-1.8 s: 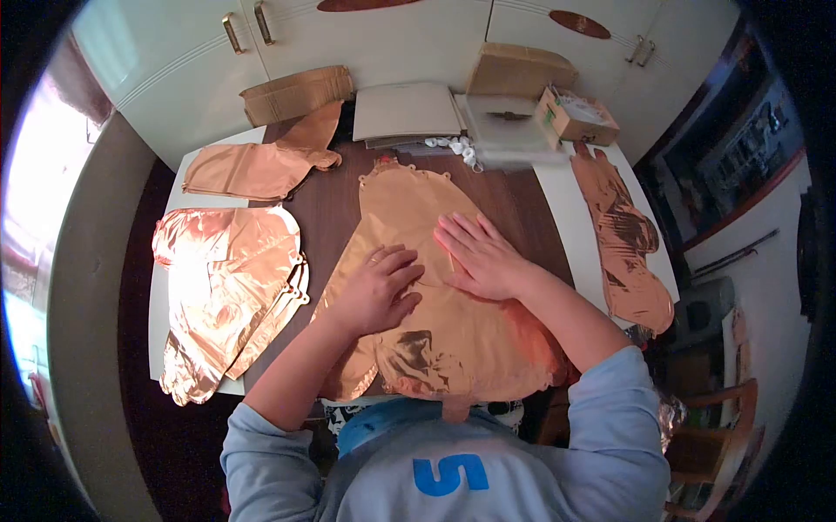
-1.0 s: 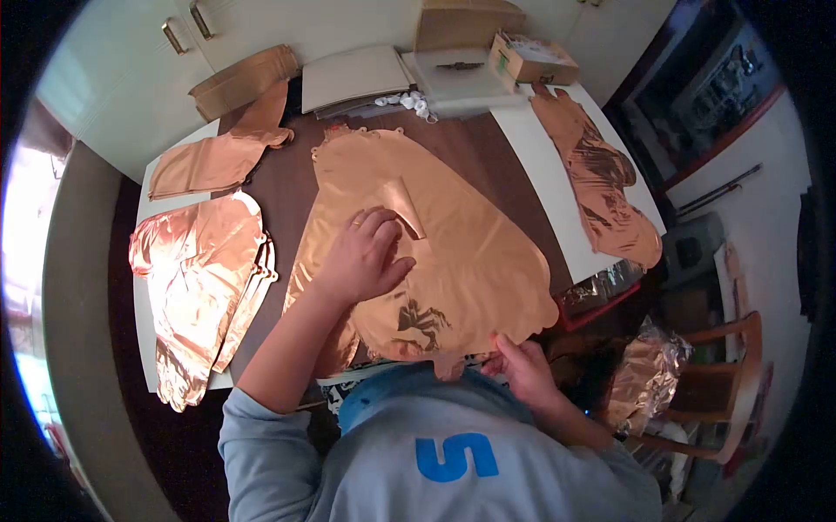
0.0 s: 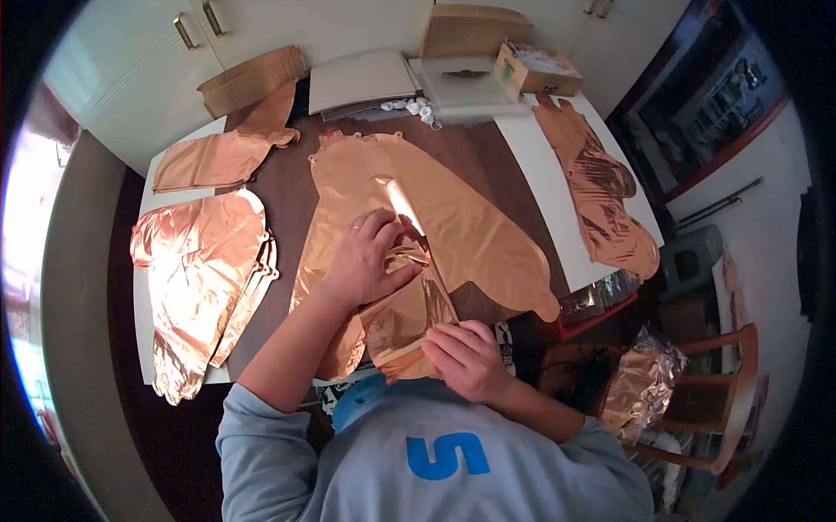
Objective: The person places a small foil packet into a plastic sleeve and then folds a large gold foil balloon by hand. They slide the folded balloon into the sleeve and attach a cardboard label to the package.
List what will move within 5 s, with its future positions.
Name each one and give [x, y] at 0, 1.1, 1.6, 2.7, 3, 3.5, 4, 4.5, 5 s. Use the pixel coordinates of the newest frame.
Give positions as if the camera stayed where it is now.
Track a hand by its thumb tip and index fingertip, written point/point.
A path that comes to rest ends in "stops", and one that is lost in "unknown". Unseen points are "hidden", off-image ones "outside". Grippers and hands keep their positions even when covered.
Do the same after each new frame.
large gold foil balloon: [418, 254] [412, 253] [413, 252] [417, 252] [413, 253] [415, 254] [414, 256] [411, 255] [399, 250]
left hand: [412, 267]/[405, 228] [413, 266]/[405, 229] [414, 267]/[405, 229] [436, 260]/[416, 228] [437, 262]/[414, 227] [442, 265]/[416, 228] [442, 265]/[416, 226] [414, 241]/[402, 217] [384, 241]/[376, 216]
right hand: [432, 362]/[428, 343] [450, 306]/[442, 275] [447, 304]/[442, 269] [460, 326]/[445, 297] [462, 335]/[450, 317] [473, 338]/[460, 324] [480, 348]/[466, 339] [449, 273]/[438, 231] [428, 278]/[418, 232]

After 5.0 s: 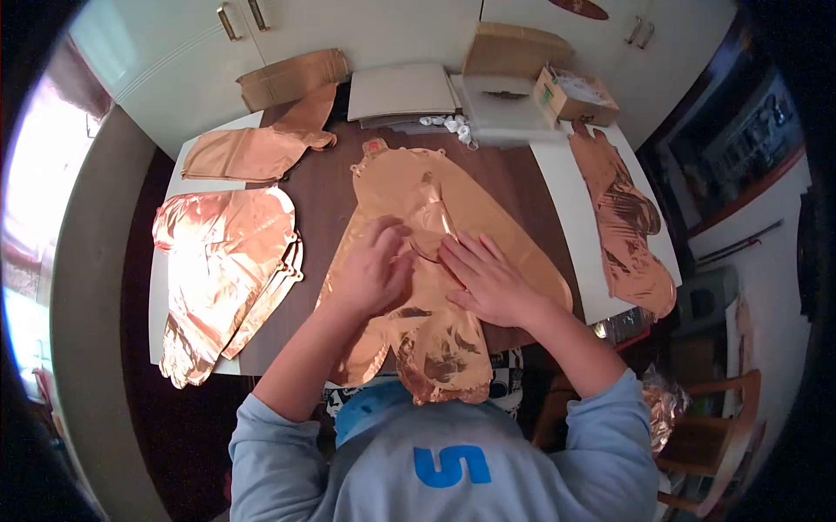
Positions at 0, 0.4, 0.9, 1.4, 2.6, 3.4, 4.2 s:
large gold foil balloon: [426, 268] [425, 262] [412, 266] [412, 265] [415, 266] [416, 260] [406, 261]
left hand: [413, 257]/[407, 232] [375, 290]/[367, 254] [375, 289]/[367, 255] [393, 280]/[385, 242] [421, 280]/[413, 232] [426, 280]/[422, 235] [407, 269]/[415, 227]
right hand: [450, 297]/[446, 251] [462, 290]/[458, 241] [448, 283]/[443, 239] [439, 260]/[436, 217] [443, 254]/[437, 213] [522, 293]/[525, 273] [429, 270]/[431, 227]

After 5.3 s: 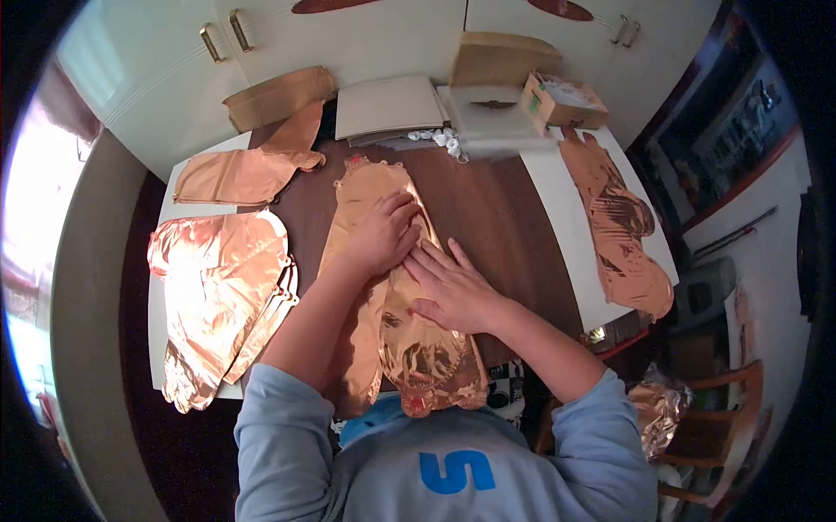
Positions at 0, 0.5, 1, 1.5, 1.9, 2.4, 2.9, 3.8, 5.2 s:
large gold foil balloon: [398, 281] [398, 281] [394, 280] [390, 283] [390, 285] [394, 281] [394, 283] [378, 300] [396, 283]
left hand: [416, 228]/[418, 206] [412, 229]/[416, 207] [366, 251]/[361, 229] [363, 256]/[357, 230] [388, 241]/[386, 216] [417, 218]/[418, 194] [419, 219]/[416, 194] [331, 401]/[336, 394] [367, 288]/[361, 250]

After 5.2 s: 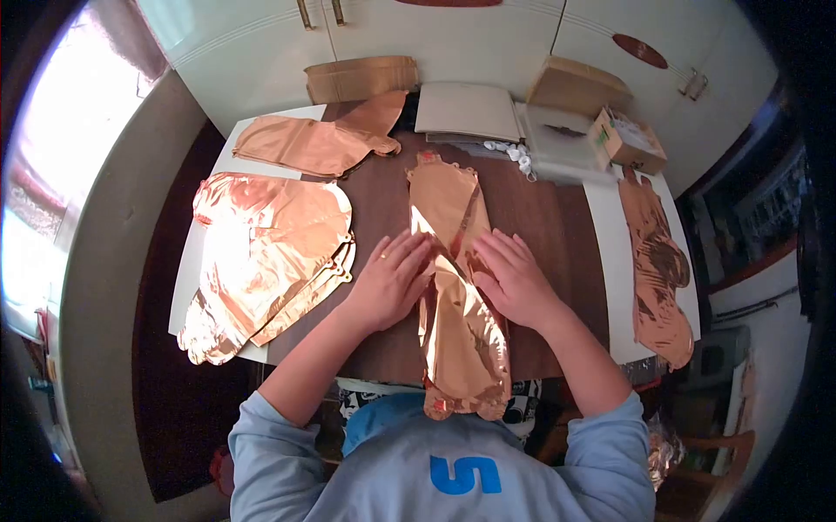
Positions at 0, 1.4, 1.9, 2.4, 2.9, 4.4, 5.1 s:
left hand: [425, 279]/[427, 242] [427, 204]/[396, 166] [429, 215]/[406, 182] [450, 280]/[424, 230] [454, 279]/[427, 227] unknown
right hand: [478, 276]/[476, 241] [478, 202]/[486, 175] [477, 223]/[484, 190] [473, 251]/[478, 209] [468, 240]/[477, 199] [438, 209]/[434, 179] [445, 345]/[442, 308]

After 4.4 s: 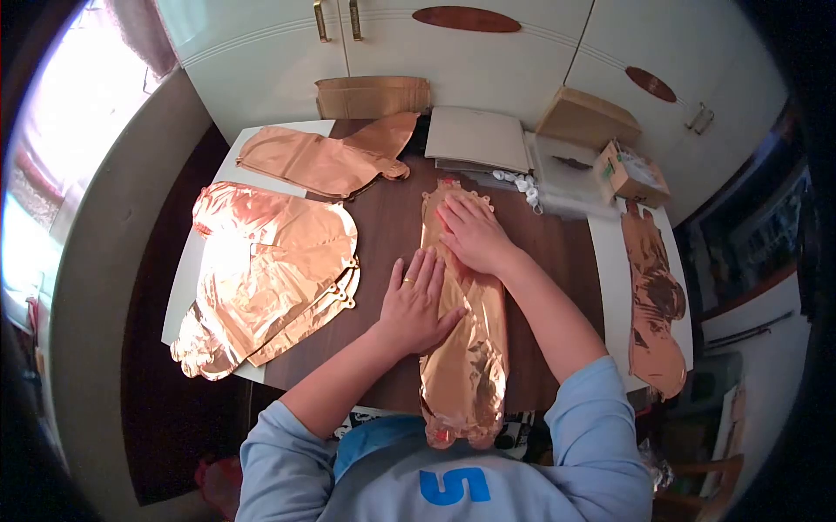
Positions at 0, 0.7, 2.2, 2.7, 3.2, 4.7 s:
right hand: [444, 238]/[442, 207] [447, 376]/[446, 341] [482, 365]/[493, 315] [484, 381]/[493, 327] [474, 397]/[477, 349] [479, 404]/[482, 360]

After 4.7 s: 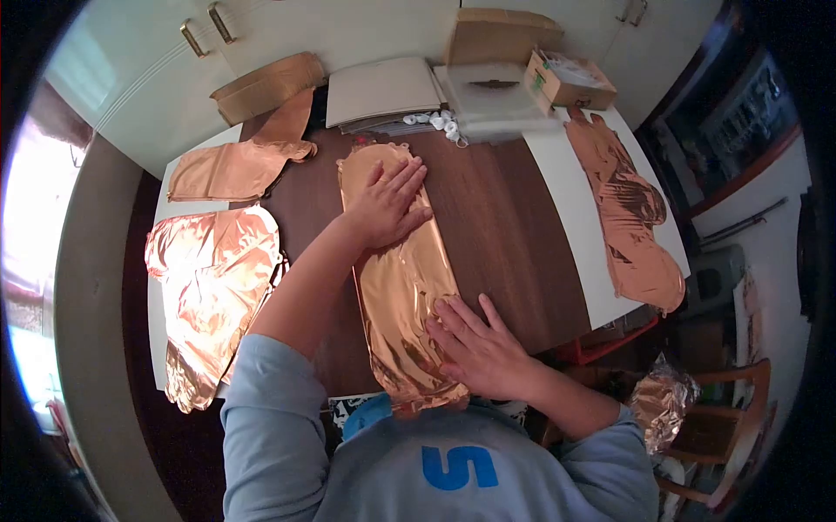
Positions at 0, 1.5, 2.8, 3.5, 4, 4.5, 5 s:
large gold foil balloon: [402, 271] [405, 269] [416, 272] [416, 272] [416, 272] [410, 281] [419, 288]
FALL cardboard label: [381, 89] [381, 89] [370, 88] [370, 90] [380, 167] [381, 283] [403, 282]
left hand: [428, 214]/[419, 166] [402, 268]/[388, 209] [398, 341]/[379, 287] [398, 341]/[381, 286] [394, 355]/[382, 309] [375, 352]/[365, 308] [374, 338]/[382, 306]
right hand: [445, 369]/[432, 323] [444, 366]/[432, 321] [386, 117]/[398, 106] [374, 105]/[377, 105] [453, 187]/[451, 185] [472, 377]/[467, 330] [466, 381]/[454, 365]

